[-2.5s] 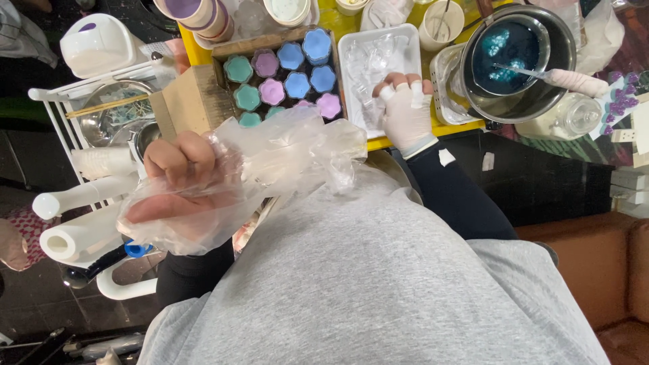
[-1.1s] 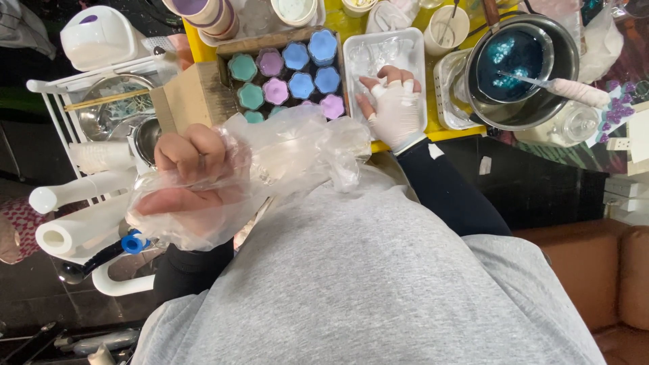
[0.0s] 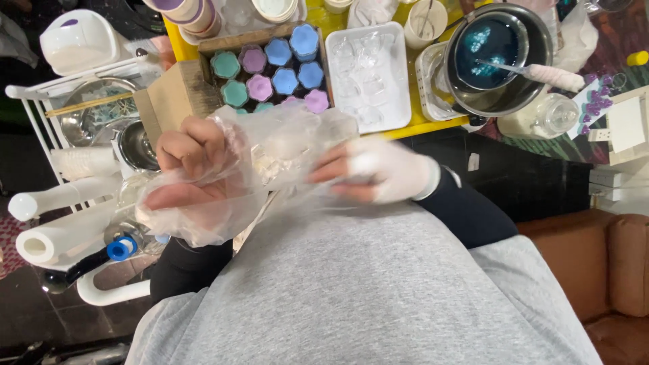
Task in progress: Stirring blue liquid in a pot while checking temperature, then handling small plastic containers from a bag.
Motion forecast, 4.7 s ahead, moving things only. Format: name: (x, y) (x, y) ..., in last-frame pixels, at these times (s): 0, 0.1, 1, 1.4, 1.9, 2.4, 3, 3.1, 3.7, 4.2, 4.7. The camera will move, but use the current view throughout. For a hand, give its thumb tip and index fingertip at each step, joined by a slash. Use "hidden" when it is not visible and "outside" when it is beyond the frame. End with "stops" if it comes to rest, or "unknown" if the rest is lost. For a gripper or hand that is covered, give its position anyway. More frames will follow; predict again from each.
translucent plastic bag: (259, 167) (259, 165) (256, 159) (260, 155) (261, 155) (280, 155) (286, 165) (291, 170) (311, 159) stops
small clear plastic container: hidden hidden hidden hidden hidden (302, 144) (312, 161) (312, 161) (308, 153) (291, 145) (301, 145)
left hand: (148, 207)/(203, 172) (158, 208)/(207, 171) (161, 197)/(203, 164) (161, 182)/(206, 156) (165, 184)/(209, 156) (251, 184)/(272, 131) (234, 142)/(306, 138) (270, 160)/(309, 141) (290, 138)/(313, 138) (261, 129)/(298, 135) (281, 136)/(309, 123)
right hand: (338, 188)/(317, 177) (311, 188)/(271, 175) (288, 153)/(291, 148) (289, 149)/(283, 141) (285, 141)/(284, 134) (314, 136)/(311, 129) (312, 147)/(312, 143) (310, 147)/(310, 143) (313, 139)/(305, 136) (327, 140)/(326, 134) (337, 160)/(302, 148)

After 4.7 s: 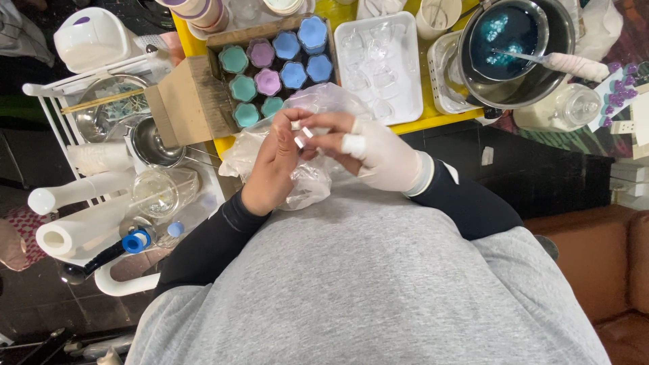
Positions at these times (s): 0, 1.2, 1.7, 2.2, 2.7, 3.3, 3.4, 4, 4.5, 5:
translucent plastic bag: (312, 152) (309, 138) (307, 138) (299, 143) (294, 149) (339, 145) (353, 145) (541, 165) (570, 157) (543, 99)
small clear plastic container: (303, 140) (400, 101) hidden hidden hidden (399, 105) (399, 105) hidden hidden hidden
left hand: (282, 130)/(311, 117) (208, 120)/(251, 92) (203, 124)/(247, 97) (192, 131)/(236, 109) (182, 145)/(216, 111) (361, 216)/(349, 198) (386, 224)/(379, 199) (453, 201)/(461, 188) (463, 142)/(469, 144) (454, 125)/(452, 124)
right hand: (340, 155)/(305, 143) (410, 123)/(391, 104) (402, 79)/(396, 69) (396, 60)/(389, 38) (332, 164)/(340, 109) (363, 227)/(348, 174) (372, 186)/(355, 168) (557, 172)/(577, 165) (594, 160)/(597, 164) (546, 123)/(550, 122)

